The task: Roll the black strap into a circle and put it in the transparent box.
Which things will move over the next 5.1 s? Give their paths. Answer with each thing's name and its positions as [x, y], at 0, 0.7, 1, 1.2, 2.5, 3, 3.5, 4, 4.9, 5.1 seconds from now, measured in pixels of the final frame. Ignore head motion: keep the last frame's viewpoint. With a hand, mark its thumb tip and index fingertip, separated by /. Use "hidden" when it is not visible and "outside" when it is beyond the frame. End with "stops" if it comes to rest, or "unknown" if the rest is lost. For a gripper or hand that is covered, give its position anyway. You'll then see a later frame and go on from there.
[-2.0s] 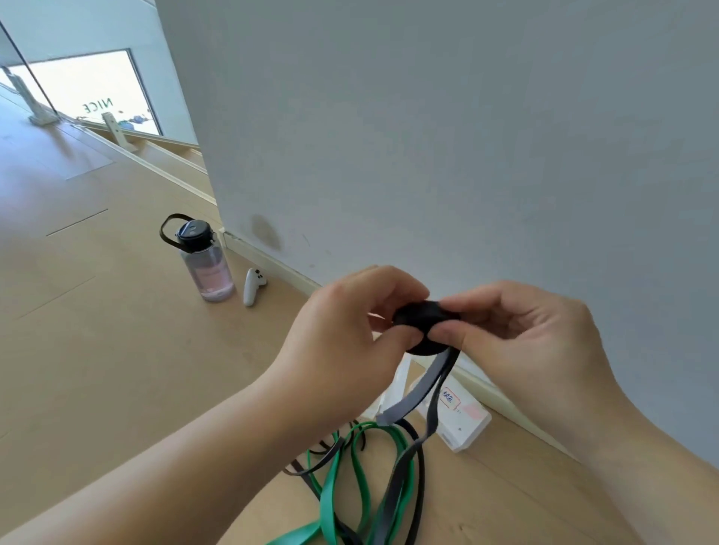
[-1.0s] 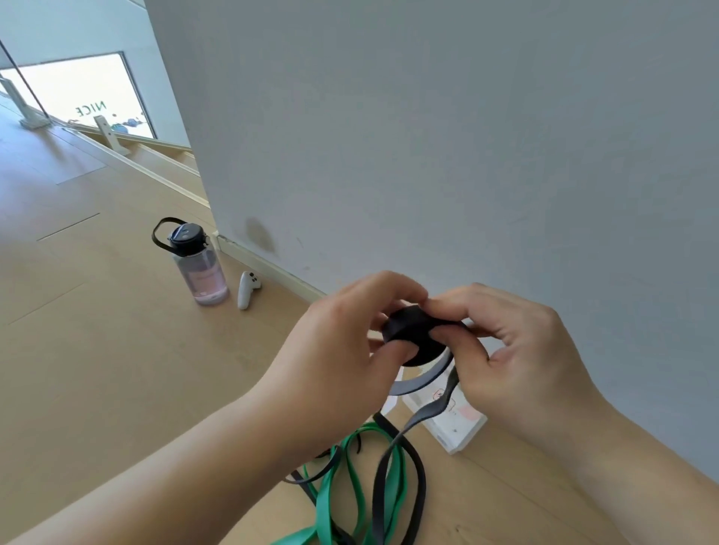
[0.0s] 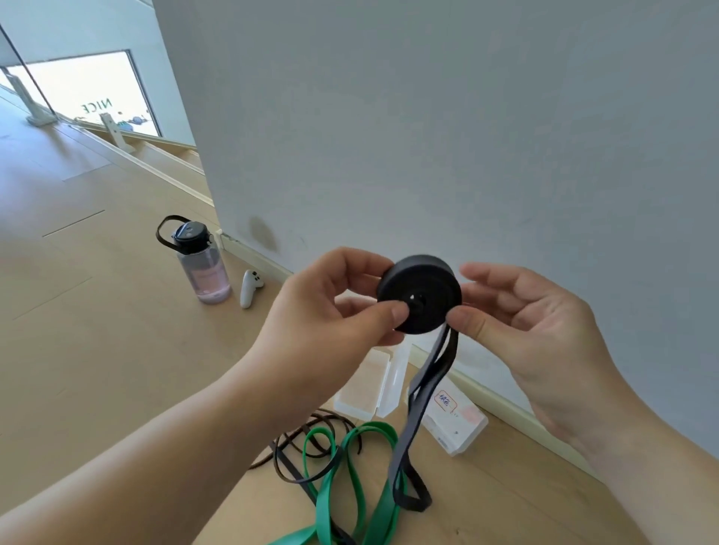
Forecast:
wide black strap: [419, 296] [426, 337] [415, 296] [421, 294] [420, 344] [409, 326] [419, 348] [412, 300] [415, 303] [416, 342]
left hand: [400, 314]/[396, 280] [404, 339]/[425, 298] [385, 300]/[389, 269] [392, 302]/[385, 280] [405, 335]/[427, 291] [391, 323]/[398, 301] [403, 345]/[426, 294] [386, 308]/[390, 265] [387, 317]/[374, 286] [403, 340]/[411, 280]
right hand: [459, 317]/[464, 270] [440, 338]/[427, 323] [452, 317]/[452, 280] [456, 302]/[464, 272] [439, 339]/[426, 323] [428, 333]/[421, 302] [438, 337]/[424, 329] [453, 308]/[454, 278] [458, 295]/[457, 271] [445, 313]/[419, 305]

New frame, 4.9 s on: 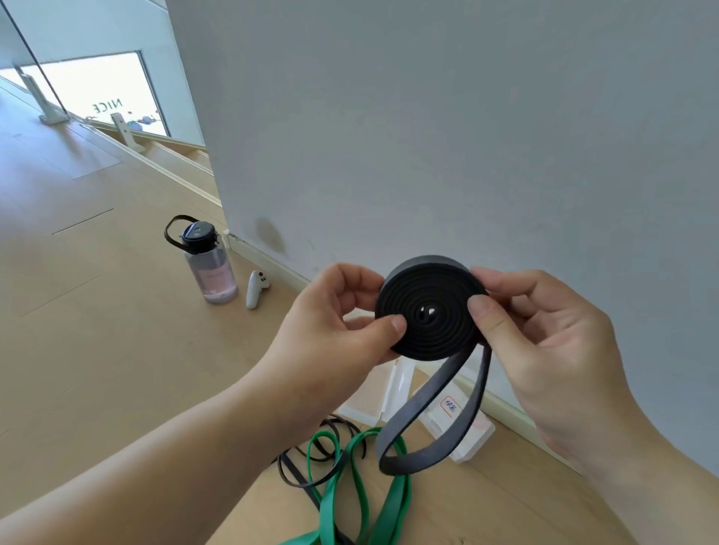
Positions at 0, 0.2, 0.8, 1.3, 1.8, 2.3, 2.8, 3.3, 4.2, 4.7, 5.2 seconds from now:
wide black strap: [429, 309] [429, 349] [431, 346] [432, 319] [425, 372] [428, 334] [431, 378] [425, 343] [424, 339] [433, 374] [424, 382]
left hand: [400, 323]/[387, 291] [415, 347]/[425, 286] [405, 329]/[399, 302] [399, 311]/[395, 280] [415, 341]/[428, 319] [401, 313]/[404, 283] [419, 359]/[447, 322] [403, 321]/[408, 289] [400, 320]/[397, 296] [413, 346]/[424, 328] [411, 350]/[418, 330]
right hand: [473, 302]/[473, 277] [459, 320]/[434, 311] [452, 325]/[444, 311] [471, 305]/[471, 277] [440, 341]/[430, 326] [469, 304]/[470, 299] [437, 346]/[444, 326] [474, 298]/[464, 296] [449, 318]/[459, 295] [440, 347]/[443, 315] [426, 349]/[425, 326]

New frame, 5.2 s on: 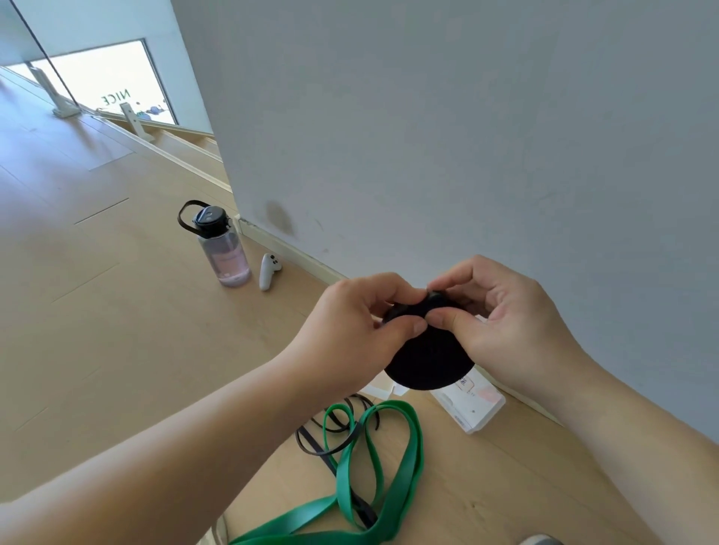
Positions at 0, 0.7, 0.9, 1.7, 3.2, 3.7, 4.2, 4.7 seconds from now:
wide black strap: [428, 347] [353, 343] [352, 344] [359, 334] [382, 360] [382, 370] [376, 376] [376, 375]
transparent box with hinged lid: [385, 388] [385, 388] [385, 388] [363, 301] [382, 329] [381, 351] stops
left hand: [416, 318]/[422, 298] [343, 319]/[347, 308] [343, 321]/[344, 311] [352, 315]/[354, 309] [381, 342]/[389, 336] [378, 349]/[383, 349] [364, 362]/[377, 358] [365, 369]/[381, 354]
right hand: [430, 316]/[428, 293] [389, 349]/[409, 340] [392, 360]/[422, 370] [382, 357]/[383, 347] [396, 344]/[395, 335] [392, 354]/[390, 353] [392, 356]/[387, 356] [380, 370]/[376, 353]

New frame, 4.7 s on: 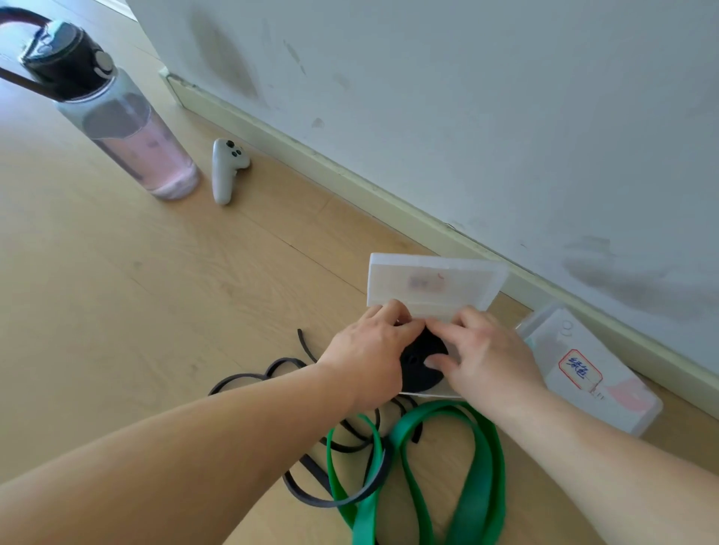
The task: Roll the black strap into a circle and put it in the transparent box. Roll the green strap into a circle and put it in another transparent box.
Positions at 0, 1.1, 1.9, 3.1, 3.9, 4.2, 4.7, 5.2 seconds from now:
wide black strap: [419, 360] [424, 354] [418, 351] [412, 341] [405, 289] stops
transparent box with hinged lid: [429, 320] [429, 320] [429, 320] [422, 311] [427, 279] stops
green strap: [427, 474] [427, 474] [427, 474] [427, 474] [427, 474] [427, 474] [390, 506] [378, 485]
thin black strap: [337, 438] [337, 438] [337, 438] [337, 438] [306, 433] [311, 449] [313, 511] outside
left hand: [399, 351]/[429, 321] [397, 358]/[417, 332] [393, 351]/[404, 327] [391, 385]/[377, 329] [272, 382]/[266, 352] [326, 382]/[305, 384] [342, 401]/[333, 401] [360, 404]/[356, 420]
right hand: [427, 352]/[418, 318] [415, 365]/[420, 312] [417, 367]/[427, 310] [411, 368]/[427, 331] [337, 386]/[348, 371] [351, 391]/[370, 392] [387, 451]/[400, 423] [337, 490]/[337, 460]

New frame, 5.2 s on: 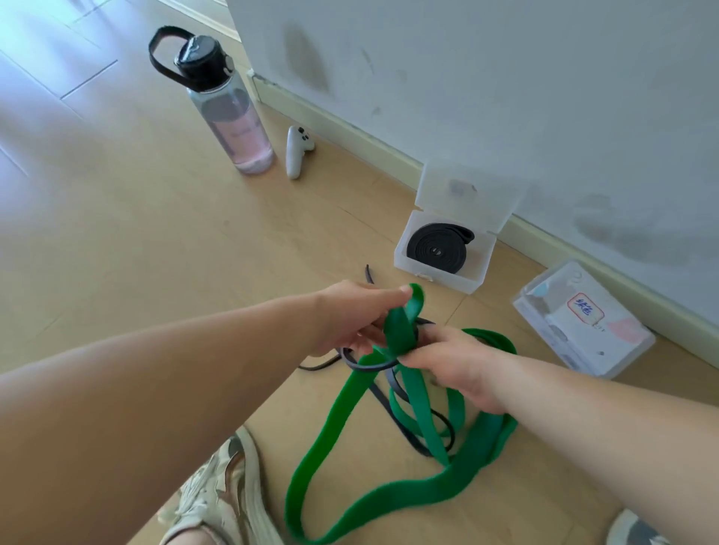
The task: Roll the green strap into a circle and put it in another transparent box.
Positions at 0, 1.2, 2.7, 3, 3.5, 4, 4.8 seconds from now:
left hand: [412, 297]/[407, 315] [363, 289]/[388, 224] unknown
right hand: [393, 358]/[391, 346] [430, 371]/[459, 346] unknown

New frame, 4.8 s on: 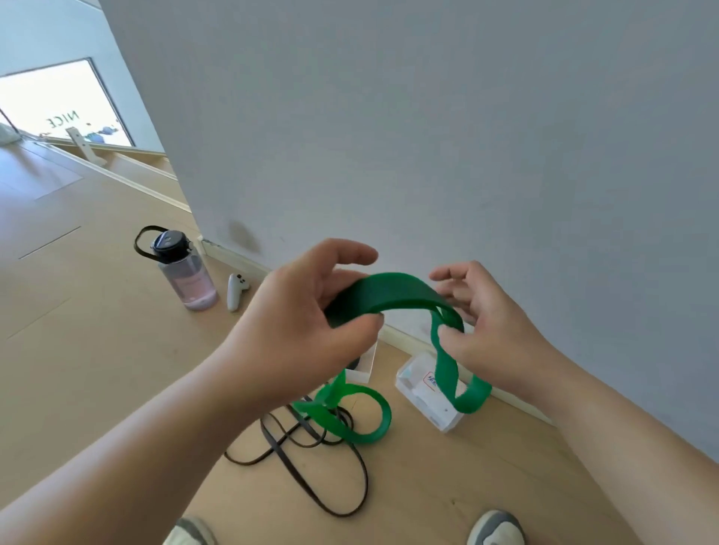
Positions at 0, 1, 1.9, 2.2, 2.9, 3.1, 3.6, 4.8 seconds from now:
green strap: [388, 298] [367, 272] [343, 321] [362, 288] [336, 387] [358, 384] [389, 398] [392, 346]
left hand: [376, 318]/[377, 263] [333, 292]/[330, 247] [341, 354]/[359, 298] [338, 309]/[342, 279] [366, 329]/[356, 270] [379, 370]/[382, 316] [401, 376]/[387, 350] [405, 365]/[412, 310]
right hand: [441, 329]/[430, 289] [436, 299]/[430, 283] [384, 307]/[363, 288] [421, 300]/[413, 293] [391, 310]/[374, 278] [401, 293]/[384, 270] [414, 347]/[404, 309] [415, 347]/[390, 329]

